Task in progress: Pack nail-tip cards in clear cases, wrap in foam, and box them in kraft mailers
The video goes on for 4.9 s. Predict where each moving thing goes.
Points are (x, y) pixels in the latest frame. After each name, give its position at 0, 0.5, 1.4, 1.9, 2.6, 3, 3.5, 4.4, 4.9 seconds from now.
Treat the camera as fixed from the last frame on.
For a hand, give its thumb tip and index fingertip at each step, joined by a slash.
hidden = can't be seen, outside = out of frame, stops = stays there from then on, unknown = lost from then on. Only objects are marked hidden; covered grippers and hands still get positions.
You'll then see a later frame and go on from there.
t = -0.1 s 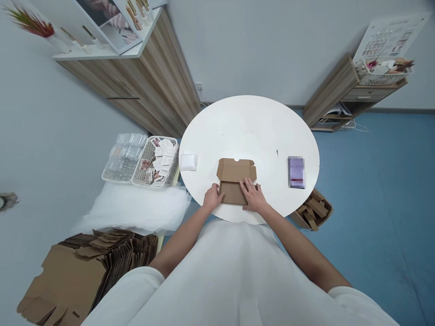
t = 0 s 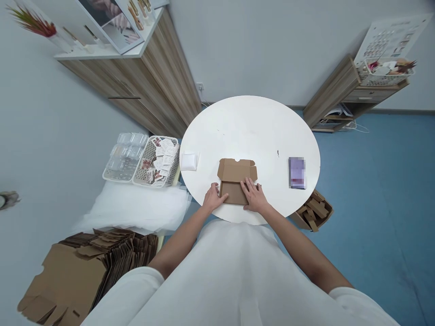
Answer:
kraft cardboard mailer box: (236, 183) (239, 179) (244, 179) (248, 175) (254, 167) stops
white foam-wrapped packet: (189, 162) (189, 162) (189, 162) (189, 162) (189, 162) (189, 162) (188, 162) (207, 169) (253, 173)
left hand: (226, 196)/(219, 185) (231, 204)/(228, 178) (237, 202)/(227, 181) (240, 194)/(236, 184) (244, 190)/(233, 179) (225, 190)/(215, 176) (186, 167)/(182, 163) (207, 174)/(210, 173) (244, 179)/(243, 173)
right hand: (244, 208)/(241, 183) (249, 200)/(257, 177) (260, 191)/(260, 186) (260, 193)/(263, 188) (266, 190)/(270, 181) (249, 192)/(252, 181) (196, 167)/(202, 162) (220, 174)/(225, 171) (258, 181)/(256, 178)

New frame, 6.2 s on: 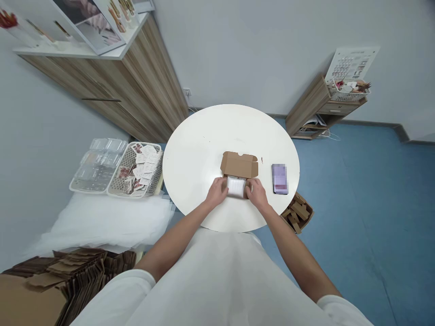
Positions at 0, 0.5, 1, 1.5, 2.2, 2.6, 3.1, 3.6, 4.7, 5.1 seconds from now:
kraft cardboard mailer box: (239, 172) (237, 175) (233, 175) (232, 180) (230, 186) (230, 189) stops
left hand: (227, 189)/(227, 180) (218, 164)/(222, 167) (207, 168)/(219, 171) (206, 167)/(218, 172) (217, 184)/(217, 184) (217, 193)/(212, 191) (215, 202)/(216, 186) (216, 205)/(216, 184) (217, 192)/(215, 181) (217, 192)/(216, 180)
right hand: (248, 187)/(246, 181) (261, 168)/(253, 168) (257, 170)/(247, 170) (254, 170)/(244, 172) (246, 186)/(244, 183) (242, 193)/(246, 189) (242, 204)/(246, 194) (239, 209)/(244, 192) (247, 188)/(245, 195) (247, 186)/(244, 192)

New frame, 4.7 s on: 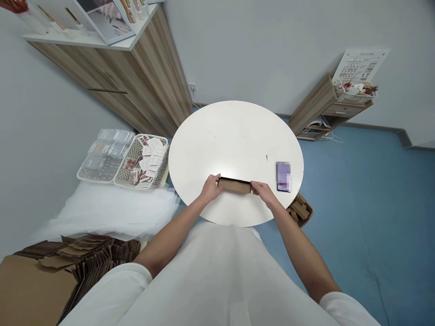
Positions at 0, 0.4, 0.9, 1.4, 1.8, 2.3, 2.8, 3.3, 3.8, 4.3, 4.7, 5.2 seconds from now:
kraft cardboard mailer box: (235, 186) (235, 185) (233, 187) (233, 188) (234, 186) (236, 194) (232, 197) (255, 206) (291, 220) (292, 212) (292, 212) hidden
left hand: (223, 187)/(221, 175) (223, 187)/(222, 175) (219, 179)/(221, 178) (220, 184)/(220, 180) (217, 188)/(217, 181) (222, 198)/(217, 186) (221, 198)/(218, 184) (272, 212)/(267, 192) (325, 228)/(324, 213) (306, 222)/(298, 213) (241, 206)/(239, 198) (172, 217)/(172, 212)
right hand: (253, 183)/(250, 190) (253, 182)/(249, 187) (252, 184)/(249, 185) (248, 188)/(248, 185) (247, 189)/(246, 186) (239, 199)/(246, 193) (238, 200)/(247, 192) (292, 217)/(298, 209) (341, 238)/(346, 236) (330, 242)/(334, 237) (275, 206)/(271, 201) (198, 212)/(198, 210)

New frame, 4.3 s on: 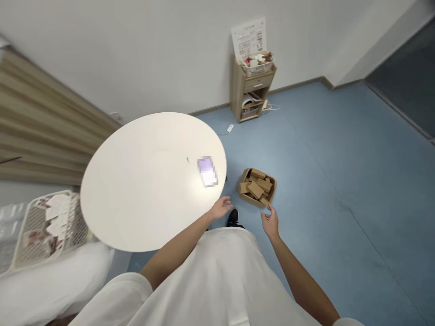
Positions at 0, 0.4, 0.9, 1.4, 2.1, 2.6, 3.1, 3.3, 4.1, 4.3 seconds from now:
nail-tip card: hidden hidden hidden hidden hidden (47, 235) (48, 235) (51, 234) (47, 232) (72, 236)
left hand: (233, 206)/(230, 199) (154, 227)/(155, 218) (72, 282)/(80, 272) (51, 283)/(60, 274) (34, 249)/(35, 242) (51, 243)/(51, 233) (50, 240)/(47, 233) (47, 237)/(43, 233) (37, 241)/(49, 237) (61, 237)/(73, 232)
right hand: (262, 212)/(269, 204) (184, 211)/(187, 206) (100, 260)/(109, 255) (66, 248)/(76, 244) (38, 239)/(37, 233) (46, 234)/(41, 233) (57, 236)/(46, 229) (58, 238)/(44, 231) (43, 228)/(57, 222) (72, 233)/(85, 228)

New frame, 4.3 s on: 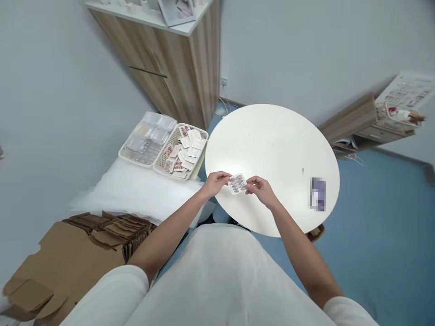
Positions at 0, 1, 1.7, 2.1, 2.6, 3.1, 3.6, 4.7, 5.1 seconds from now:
nail-tip card: (238, 184) (238, 189) (220, 176) (220, 176) (220, 175) (219, 170) (218, 167) stops
left hand: (231, 179)/(232, 178) (234, 188)/(234, 188) (216, 180)/(216, 174) (215, 185)/(219, 179) (213, 186)/(217, 179) (213, 182)/(215, 173) (213, 180)/(214, 170) (189, 197)/(185, 186) (155, 186)/(152, 178)
right hand: (248, 184)/(248, 183) (245, 188)/(246, 189) (226, 170)/(226, 166) (221, 189)/(222, 180) (219, 189)/(220, 183) (218, 184)/(219, 178) (217, 181)/(220, 173) (215, 195)/(209, 186) (177, 174)/(173, 163)

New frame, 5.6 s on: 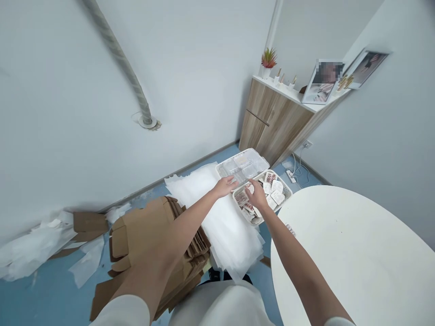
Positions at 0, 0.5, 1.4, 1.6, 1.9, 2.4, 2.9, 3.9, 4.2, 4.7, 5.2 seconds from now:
clear plastic case with tan strips: (241, 162) (240, 163) (250, 191) (269, 231) (305, 303) outside outside outside outside outside outside
left hand: (239, 184)/(235, 178) (229, 158)/(232, 161) (249, 195)/(244, 192) (267, 241)/(263, 228) (307, 296)/(301, 286) outside outside outside outside outside outside
right hand: (248, 191)/(248, 182) (246, 169)/(246, 160) (258, 197)/(259, 190) (277, 234)/(280, 226) (324, 313)/(318, 294) outside outside outside outside outside outside

